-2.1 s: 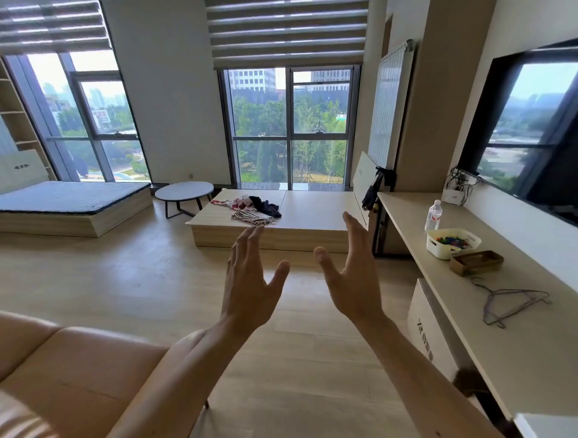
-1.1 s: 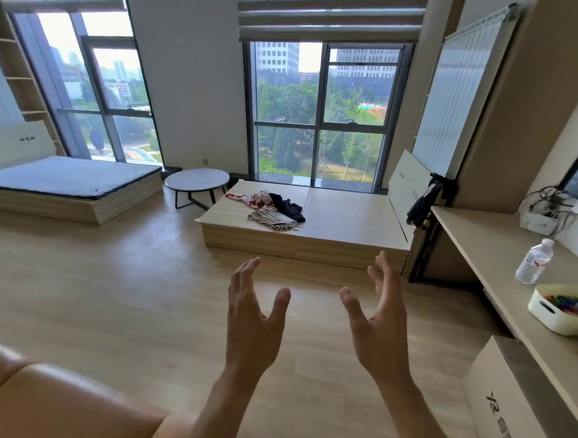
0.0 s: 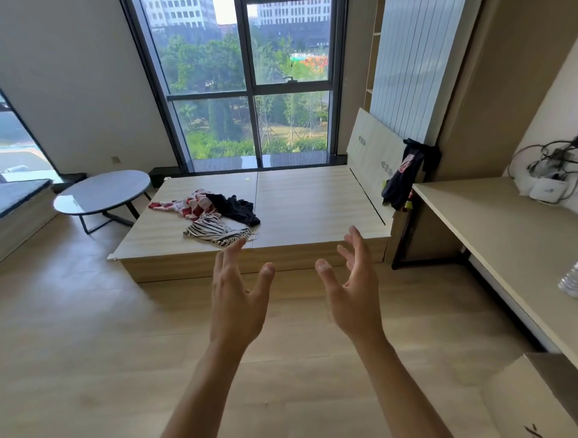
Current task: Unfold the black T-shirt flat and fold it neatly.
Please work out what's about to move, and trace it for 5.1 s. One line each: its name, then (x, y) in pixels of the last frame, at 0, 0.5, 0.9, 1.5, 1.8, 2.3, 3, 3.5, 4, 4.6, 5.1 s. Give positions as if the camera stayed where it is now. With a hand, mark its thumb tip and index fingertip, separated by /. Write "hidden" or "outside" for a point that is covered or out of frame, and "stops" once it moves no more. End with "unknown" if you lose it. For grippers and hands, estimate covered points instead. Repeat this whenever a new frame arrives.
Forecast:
black T-shirt with red lettering: (406, 174) (406, 174) (406, 174) (406, 174) (406, 174) (406, 174) (411, 158) (388, 110) (359, 102) (342, 112) (335, 112)
left hand: (271, 258)/(249, 232) (312, 171)/(301, 159) (353, 144)/(345, 135) (381, 122)/(377, 118) (386, 119)/(385, 118) (397, 116)/(397, 116) (396, 126)/(395, 127) (386, 115)/(384, 105) (357, 80)/(356, 81) (329, 80)/(329, 79) unknown
right hand: (320, 255)/(352, 222) (339, 173)/(360, 157) (369, 145)/(389, 134) (392, 123)/(404, 119) (396, 125)/(409, 123) (411, 143)/(424, 138) (415, 137)/(417, 136) (400, 80)/(399, 82) (376, 84)/(386, 78) (351, 88)/(350, 92) (348, 97)/(351, 105)

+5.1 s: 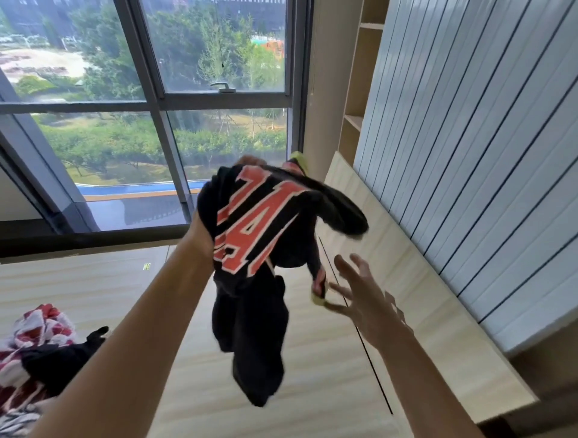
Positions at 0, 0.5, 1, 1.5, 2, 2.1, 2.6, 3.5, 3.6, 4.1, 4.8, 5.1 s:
black T-shirt with red lettering: (291, 272) (270, 275) (308, 267) (304, 273) (251, 273) (253, 279) (305, 279) (286, 240) (277, 246) (253, 289) (212, 361) (204, 376)
right hand: (332, 256)/(337, 253) (323, 224)/(314, 220) (331, 199)/(332, 189) (385, 198)/(421, 179) (311, 197)/(314, 201) (317, 185)/(319, 191) (353, 130)/(351, 147) (373, 96)/(378, 115) (346, 114)/(351, 131) (285, 223)/(287, 217) (248, 335)/(250, 337) (244, 321)/(239, 319)

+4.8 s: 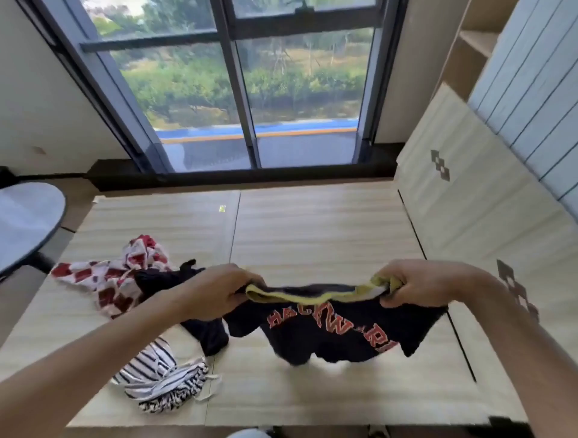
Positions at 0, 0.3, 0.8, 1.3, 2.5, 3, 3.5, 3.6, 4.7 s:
black T-shirt with red lettering: (330, 321) (313, 325) (293, 283) (293, 297) (300, 289) (301, 287) (299, 283) (299, 283) (294, 288)
left hand: (251, 291)/(268, 295) (254, 276)/(255, 282) (280, 255)/(279, 240) (279, 329)/(267, 311) (288, 301)/(277, 287) (257, 268)/(247, 263) (237, 256)/(236, 245) (235, 255)/(235, 241) (274, 349)/(274, 343)
right hand: (383, 305)/(386, 306) (363, 283)/(362, 282) (311, 246)/(315, 229) (310, 325)/(317, 306) (335, 258)/(347, 250) (287, 280)/(296, 268) (286, 281)/(296, 267) (285, 280)/(295, 266) (318, 370)/(317, 363)

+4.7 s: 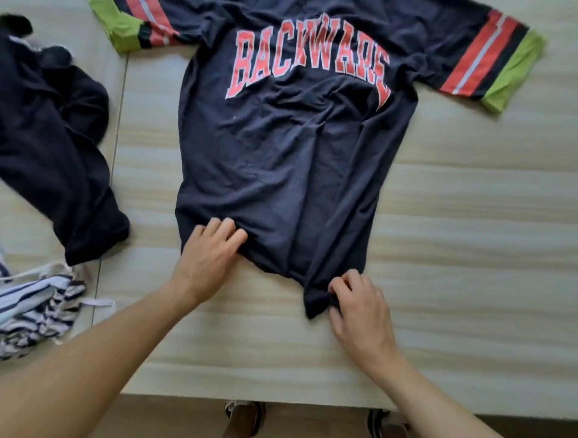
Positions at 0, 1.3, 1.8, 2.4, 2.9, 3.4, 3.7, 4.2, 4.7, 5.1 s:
black T-shirt with red lettering: (294, 117) (302, 134) (308, 159) (302, 163) (303, 156) (297, 139) (299, 127) (304, 110) (299, 102) (299, 102)
left hand: (236, 253)/(236, 241) (191, 269)/(212, 263) (211, 282)/(204, 263) (157, 306)/(169, 285) (317, 161)/(304, 129) (330, 158)/(313, 120) (329, 161)/(312, 122) (331, 163)/(314, 123) (329, 162)/(311, 120) (309, 139)/(297, 99)
right hand: (332, 306)/(333, 293) (393, 271)/(406, 284) (426, 306)/(446, 296) (398, 272)/(417, 278) (403, 141)/(406, 119) (494, 72)/(552, 72) (497, 40)/(510, 36) (374, 7)/outside (349, 95)/(361, 59) (342, 121)/(361, 91)

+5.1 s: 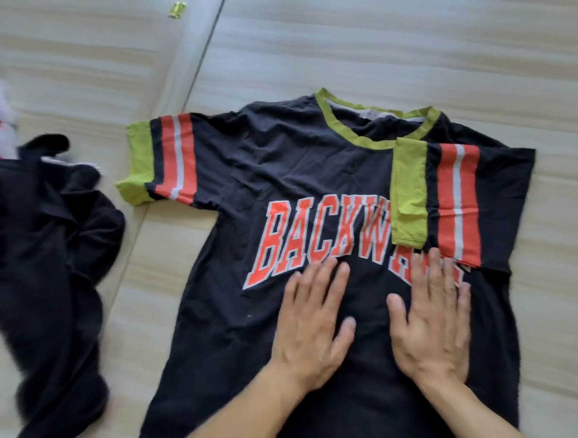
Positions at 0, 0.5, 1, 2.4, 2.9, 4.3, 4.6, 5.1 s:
black T-shirt with red lettering: (348, 284) (347, 281) (352, 268) (346, 272) (347, 282) outside outside outside
left hand: (353, 319)/(343, 263) (155, 169)/(109, 165) (285, 107)/(290, 91) (310, 136)/(300, 107) (310, 154)/(309, 149) outside outside outside/(191, 409)
right hand: (398, 294)/(426, 257) (395, 296)/(422, 257) (394, 296)/(422, 257) (442, 160)/(462, 124) (452, 182)/(472, 147) outside outside outside

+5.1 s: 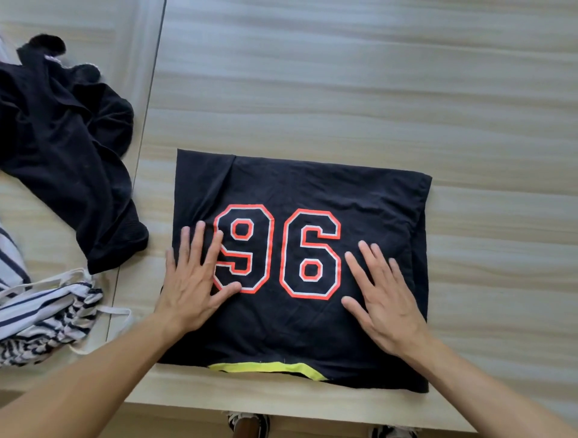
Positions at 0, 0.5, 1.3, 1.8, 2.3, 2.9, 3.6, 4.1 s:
black T-shirt with red lettering: (298, 269) (306, 248) (291, 228) (276, 176) (277, 177) (290, 171) (523, 284) (535, 288)
left hand: (237, 277)/(214, 231) (287, 179)/(302, 146) (262, 335)/(275, 325) (189, 149)/(192, 129) (270, 194)/(256, 150) (281, 222)/(261, 192) (497, 309)/(507, 237) (510, 346)/(497, 278)
right hand: (349, 297)/(354, 257) (332, 341)/(329, 309) (397, 295)/(392, 296) (355, 120)/(357, 94) (300, 172)/(309, 137) (360, 141)/(365, 149) (539, 377)/(558, 392) (524, 309)/(554, 277)

